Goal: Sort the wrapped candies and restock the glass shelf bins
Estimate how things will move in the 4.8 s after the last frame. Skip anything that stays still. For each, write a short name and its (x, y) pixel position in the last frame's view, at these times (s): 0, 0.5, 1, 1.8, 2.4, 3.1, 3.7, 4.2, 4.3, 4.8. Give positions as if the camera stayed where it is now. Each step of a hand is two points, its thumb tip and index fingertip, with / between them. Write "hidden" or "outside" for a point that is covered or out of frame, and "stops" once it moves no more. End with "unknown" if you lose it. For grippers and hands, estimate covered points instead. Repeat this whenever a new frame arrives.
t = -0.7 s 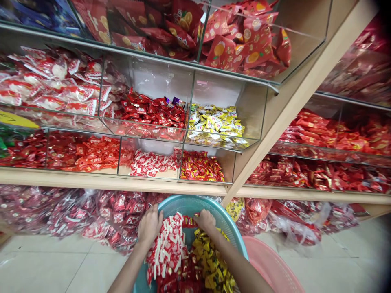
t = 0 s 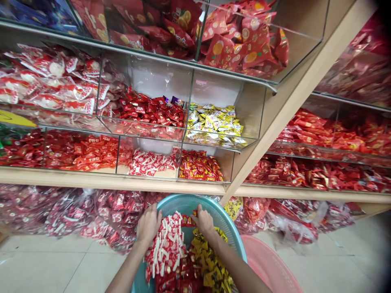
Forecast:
red and yellow wrapped candy: hidden hidden hidden hidden hidden hidden (211, 172) (189, 211) (186, 221) (186, 226)
right hand: (194, 216)/(198, 210) (201, 221)/(204, 212) (190, 230)/(191, 228) (190, 251)/(193, 244) (188, 251)/(191, 241) (211, 175)/(208, 176) (211, 178)/(210, 177) (191, 214)/(191, 214) (189, 225)/(189, 225) (191, 230)/(188, 227)

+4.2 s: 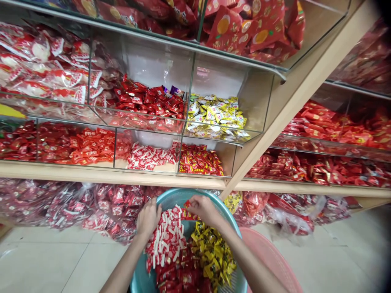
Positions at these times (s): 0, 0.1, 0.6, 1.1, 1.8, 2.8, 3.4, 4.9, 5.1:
red and yellow wrapped candy: (188, 205) (186, 214) (185, 219) hidden hidden hidden hidden hidden hidden
right hand: (190, 208)/(190, 208) (189, 218)/(188, 218) (191, 222)/(187, 219) (190, 222)/(187, 215) (183, 235)/(183, 230) (228, 231)/(224, 230) (222, 202)/(219, 200) (195, 218)/(194, 221) (194, 217)/(192, 219)

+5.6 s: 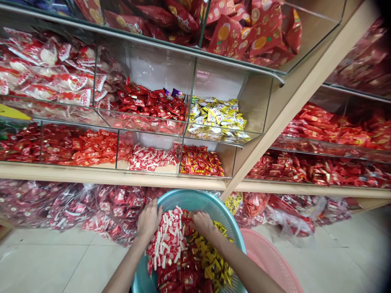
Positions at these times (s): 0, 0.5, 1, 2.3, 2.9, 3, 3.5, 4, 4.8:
red and yellow wrapped candies: hidden hidden hidden hidden hidden hidden (217, 163) (195, 208) (190, 217)
right hand: (190, 222)/(192, 219) (192, 238)/(194, 227) (190, 236)/(193, 228) (203, 168)/(204, 173) (203, 168)/(208, 164) (206, 168)/(208, 165) (218, 164)/(214, 161) (201, 202)/(195, 206) (197, 221)/(194, 225)

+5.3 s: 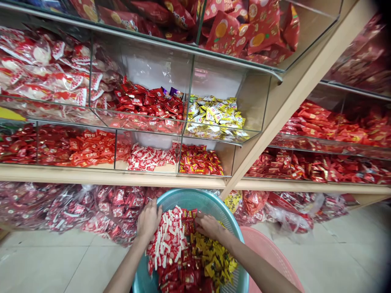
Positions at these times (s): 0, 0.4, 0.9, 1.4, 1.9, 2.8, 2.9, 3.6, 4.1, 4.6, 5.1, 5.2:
right hand: (199, 227)/(197, 226) (201, 229)/(202, 231) (197, 225)/(196, 222) (196, 224)/(197, 224) (187, 249)/(189, 236) (210, 218)/(210, 220) (217, 217)/(217, 220) (222, 220)/(224, 222) (203, 217)/(203, 208) (208, 212)/(208, 207) (229, 242)/(230, 243) (231, 249)/(231, 249)

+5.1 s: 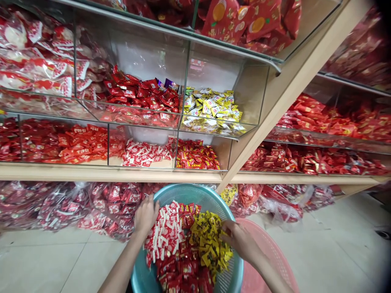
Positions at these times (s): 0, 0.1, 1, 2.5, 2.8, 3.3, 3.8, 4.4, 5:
red and yellow wrapped candy: hidden hidden hidden (209, 157) (211, 170) (184, 205) (181, 205) (183, 206) hidden
right hand: (225, 234)/(225, 234) (227, 240)/(226, 240) (195, 235)/(198, 229) (208, 159)/(209, 156) (208, 172)/(211, 170) (185, 207)/(185, 201) (181, 207)/(183, 203) (186, 203)/(183, 199) (197, 159)/(194, 146)

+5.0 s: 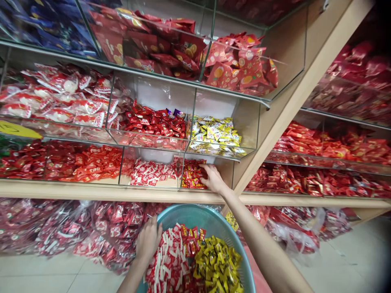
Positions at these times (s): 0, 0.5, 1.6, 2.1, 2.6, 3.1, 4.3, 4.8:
right hand: (202, 178)/(199, 165) (199, 177)/(198, 169) (197, 174)/(195, 174) (203, 172)/(200, 171) (199, 173)/(198, 173) (202, 173)/(201, 169) (196, 185)/(195, 176) (203, 180)/(197, 172)

